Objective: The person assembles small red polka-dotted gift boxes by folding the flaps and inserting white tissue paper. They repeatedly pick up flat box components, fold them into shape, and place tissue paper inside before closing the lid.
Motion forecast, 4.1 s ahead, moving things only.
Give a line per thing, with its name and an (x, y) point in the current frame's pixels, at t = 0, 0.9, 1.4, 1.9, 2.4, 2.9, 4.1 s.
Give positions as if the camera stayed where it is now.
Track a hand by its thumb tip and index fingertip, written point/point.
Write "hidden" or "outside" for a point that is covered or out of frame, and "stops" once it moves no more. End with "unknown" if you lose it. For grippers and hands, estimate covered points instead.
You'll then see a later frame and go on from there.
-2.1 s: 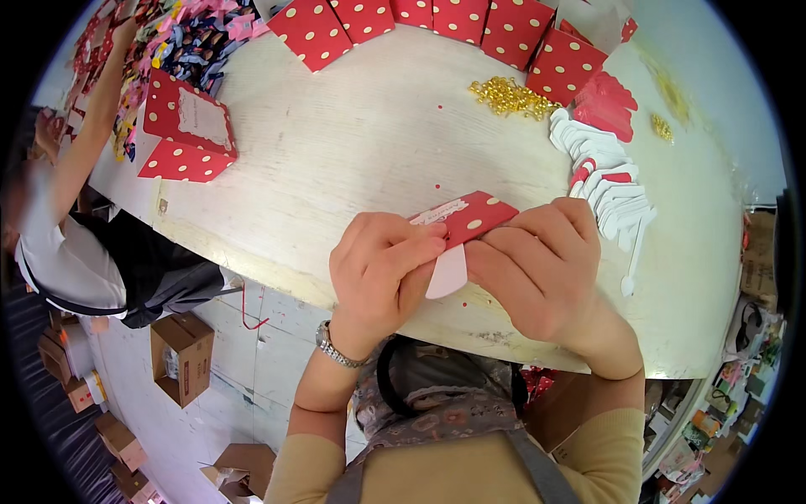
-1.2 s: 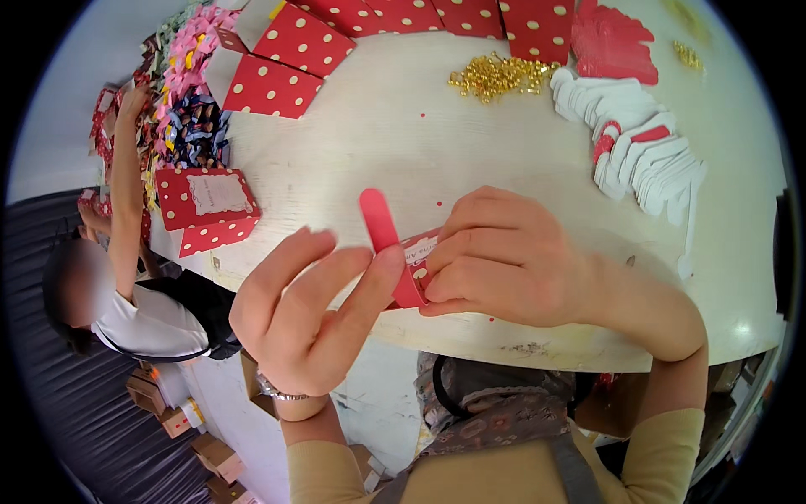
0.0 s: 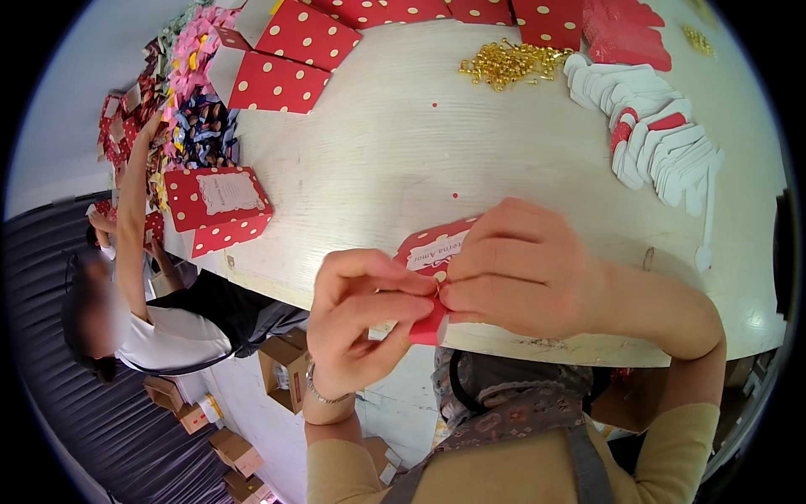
red polka-dot gift box: (436, 258) (465, 246) (450, 282) (647, 450) hidden hidden hidden
red polka-dot gift box: (217, 208) (217, 208) (217, 208) (217, 229) (456, 262) (484, 265) (503, 288)
red and white paper handle strip: (429, 323) (443, 297) (437, 289) hidden hidden hidden hidden
left hand: (423, 310)/(427, 307) (436, 289)/(428, 287) (441, 291)/(400, 281) (226, 232)/(212, 244) (408, 372)/(336, 259) (427, 252)/(428, 254) (443, 254)/(451, 231)
right hand: (459, 309)/(458, 292) (464, 291)/(481, 287) (456, 306)/(474, 305) (646, 381)/(644, 346) (502, 283)/(531, 255) (517, 265)/(536, 245) (530, 240)/(515, 229)

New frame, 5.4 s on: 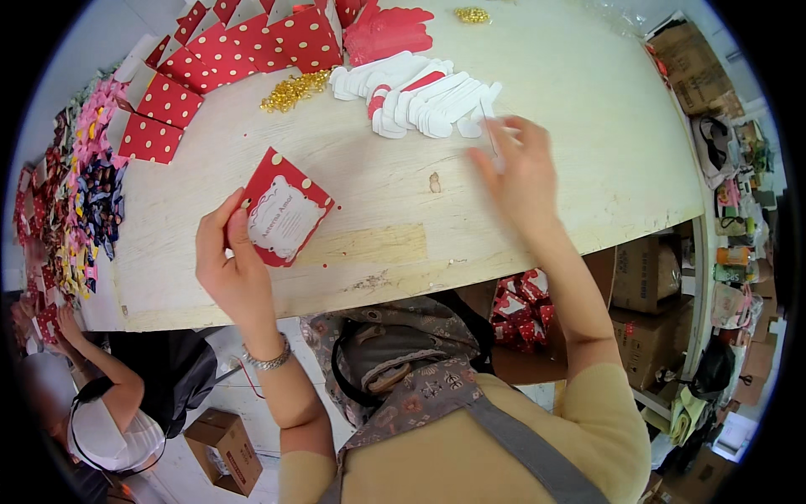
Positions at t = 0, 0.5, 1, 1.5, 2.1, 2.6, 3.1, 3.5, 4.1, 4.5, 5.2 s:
red polka-dot gift box: (282, 210) (253, 217) (243, 212) (237, 193) (230, 206) (224, 181) (227, 174) (217, 179) (218, 172) (234, 165) (229, 164)
red and white paper handle strip: (492, 136) (304, 164) (236, 186) (228, 202) (224, 203) (259, 238) (260, 225) (217, 228) (224, 192) (223, 226) (226, 213)
left hand: (235, 211)/(238, 193) (238, 196)/(235, 181) (257, 208)/(243, 199) (253, 212)/(243, 208) (257, 205)/(248, 200) (265, 216)/(258, 211) (277, 217)/(262, 207) (278, 222)/(254, 214) (214, 222)/(218, 182) (222, 219)/(221, 210) (231, 213)/(232, 204)
right hand: (483, 147)/(490, 127) (356, 211)/(351, 198) (276, 201)/(280, 191) (326, 101)/(324, 97) (278, 217)/(278, 203) (279, 219)/(276, 205) (288, 214)/(284, 198) (278, 199)/(270, 175) (267, 223)/(268, 202) stops

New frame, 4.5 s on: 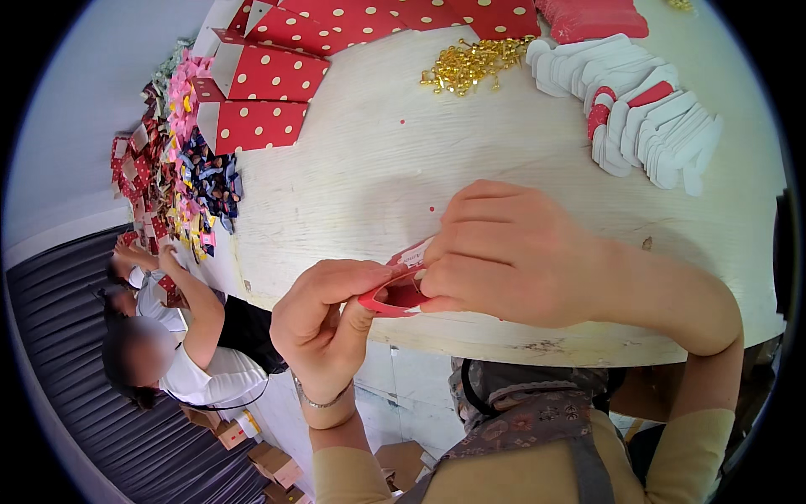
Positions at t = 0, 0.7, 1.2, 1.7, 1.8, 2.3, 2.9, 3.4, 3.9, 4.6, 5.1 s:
red polka-dot gift box: (408, 275) (411, 272) (419, 275) (421, 282) (421, 279) (430, 294) (444, 300) (497, 303) hidden hidden hidden
red polka-dot gift box: (256, 126) (256, 126) (256, 126) (256, 126) (256, 126) (256, 126) (256, 126) (256, 126) (340, 192) (442, 239) (456, 241)
red and white paper handle strip: (382, 302) (388, 287) (410, 332) (405, 325) (408, 319) (411, 280) (429, 260) (522, 289) hidden hidden hidden
left hand: (380, 291)/(377, 270) (392, 276)/(392, 256) (421, 318)/(418, 306) (435, 309)/(415, 298) (431, 310)/(413, 302) (436, 289)/(401, 272) (440, 271)/(412, 261) (410, 268)/(387, 229) (413, 225)/(358, 218) (384, 255)/(383, 222) (384, 225)/(408, 232)
right hand: (442, 303)/(456, 281) (437, 300)/(451, 278) (435, 313)/(441, 284) (441, 316)/(453, 293) (444, 313)/(458, 292) (448, 294)/(457, 286) (427, 287)/(415, 260) (532, 293)/(533, 293) (486, 296)/(497, 254) (479, 231)/(480, 206) (468, 217)/(494, 206)

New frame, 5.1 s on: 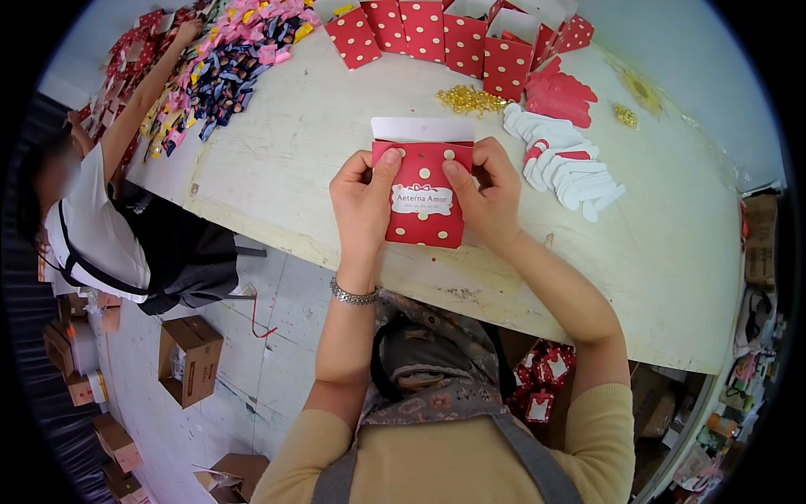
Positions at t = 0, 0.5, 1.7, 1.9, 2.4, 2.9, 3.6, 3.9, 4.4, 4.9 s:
red polka-dot gift box: (423, 189) (421, 197) (419, 163) (410, 161) (405, 179) (413, 181) (409, 183) (415, 183) (410, 181) (425, 173)
red and white paper handle strip: hidden hidden hidden hidden (585, 207) (425, 124) (366, 127) (378, 131) (400, 134) (415, 235)
small gold fastener: hidden hidden hidden hidden hidden hidden hidden (483, 127) (413, 177) hidden
left hand: (390, 150)/(396, 167) (396, 151)/(392, 140) (404, 163)/(389, 145) (404, 178)/(387, 161) (379, 163)/(373, 154) (385, 159)/(390, 150) (390, 168)/(382, 159) (397, 175)/(387, 164) (406, 175)/(390, 162) (405, 202)/(402, 198)
right hand: (445, 167)/(461, 169) (446, 157)/(454, 133) (440, 189)/(440, 165) (408, 228)/(400, 203) (572, 216)/(577, 216) (484, 179)/(476, 174) (484, 125)/(485, 119) (485, 144)/(483, 136) (426, 185)/(423, 175) (426, 206)/(424, 189)

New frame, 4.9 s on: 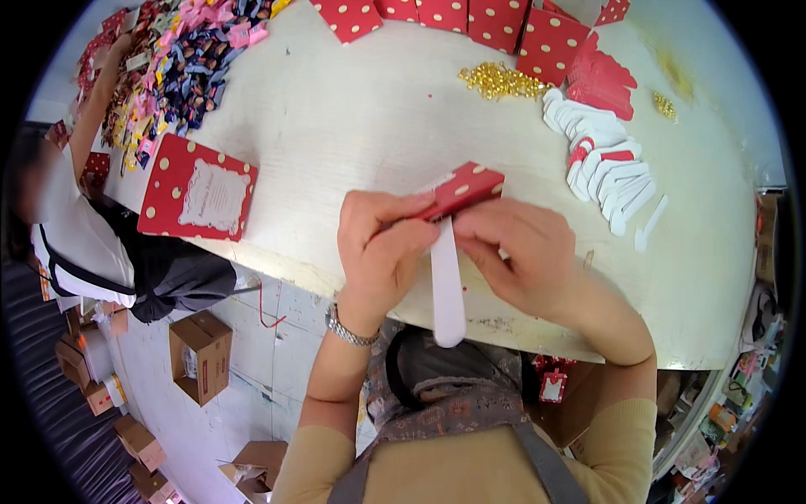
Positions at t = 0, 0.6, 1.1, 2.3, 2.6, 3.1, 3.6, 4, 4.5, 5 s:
red polka-dot gift box: (456, 192) (455, 211) (469, 236) (393, 228) (387, 229) (392, 228) (388, 240) (384, 245) (432, 242) (598, 423)
red and white paper handle strip: (447, 280) (460, 250) (521, 280) (367, 264) (357, 274) (360, 305) (382, 292) (392, 251) (427, 215) (597, 400)
left hand: (430, 228)/(428, 229) (443, 239)/(429, 228) (454, 252)/(446, 232) (396, 229)/(399, 203) (392, 230)/(388, 211) (408, 267)/(416, 241) (389, 249)/(404, 226) (407, 242)/(393, 223) (423, 237)/(417, 229) (209, 210)/(136, 225)
right hand: (460, 242)/(460, 226) (479, 257)/(470, 228) (503, 261)/(478, 242) (439, 251)/(458, 235) (430, 254)/(449, 230) (432, 254)/(446, 225) (446, 251)/(457, 240) (437, 241)/(434, 224) (443, 246)/(452, 231) (608, 384)/(599, 352)

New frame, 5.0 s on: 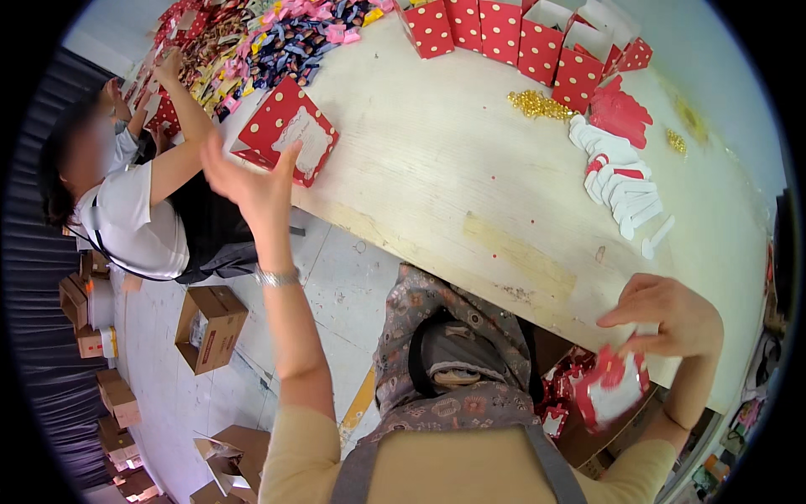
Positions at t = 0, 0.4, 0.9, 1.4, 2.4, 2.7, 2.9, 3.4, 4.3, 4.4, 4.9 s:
red polka-dot gift box: (285, 132) (447, 165) (481, 171) (486, 179) (494, 180) (485, 181) (482, 185) stops
white wrapped candy: hidden (443, 149) (486, 175) (489, 170) (484, 172) (484, 165) (473, 157) hidden hidden hidden hidden
left hand: (303, 145)/(235, 135) (460, 187)/(357, 124) (468, 185)/(442, 152) (492, 206)/(455, 170) (482, 186)/(452, 154) (453, 171)/(434, 142) (460, 161)/(450, 147) (473, 134)/(471, 146) (459, 168)/(455, 170) (459, 175)/(458, 182) (469, 139)/(468, 149)
right hand: (620, 348)/(610, 313) (464, 247)/(510, 151) (494, 196)/(532, 163) (526, 170)/(517, 158) (509, 218)/(543, 144) (516, 210)/(551, 156) (520, 186)/(533, 166) (523, 166)/(529, 158) (522, 183)/(533, 167) (524, 183)/(534, 164) (521, 164)/(530, 157)

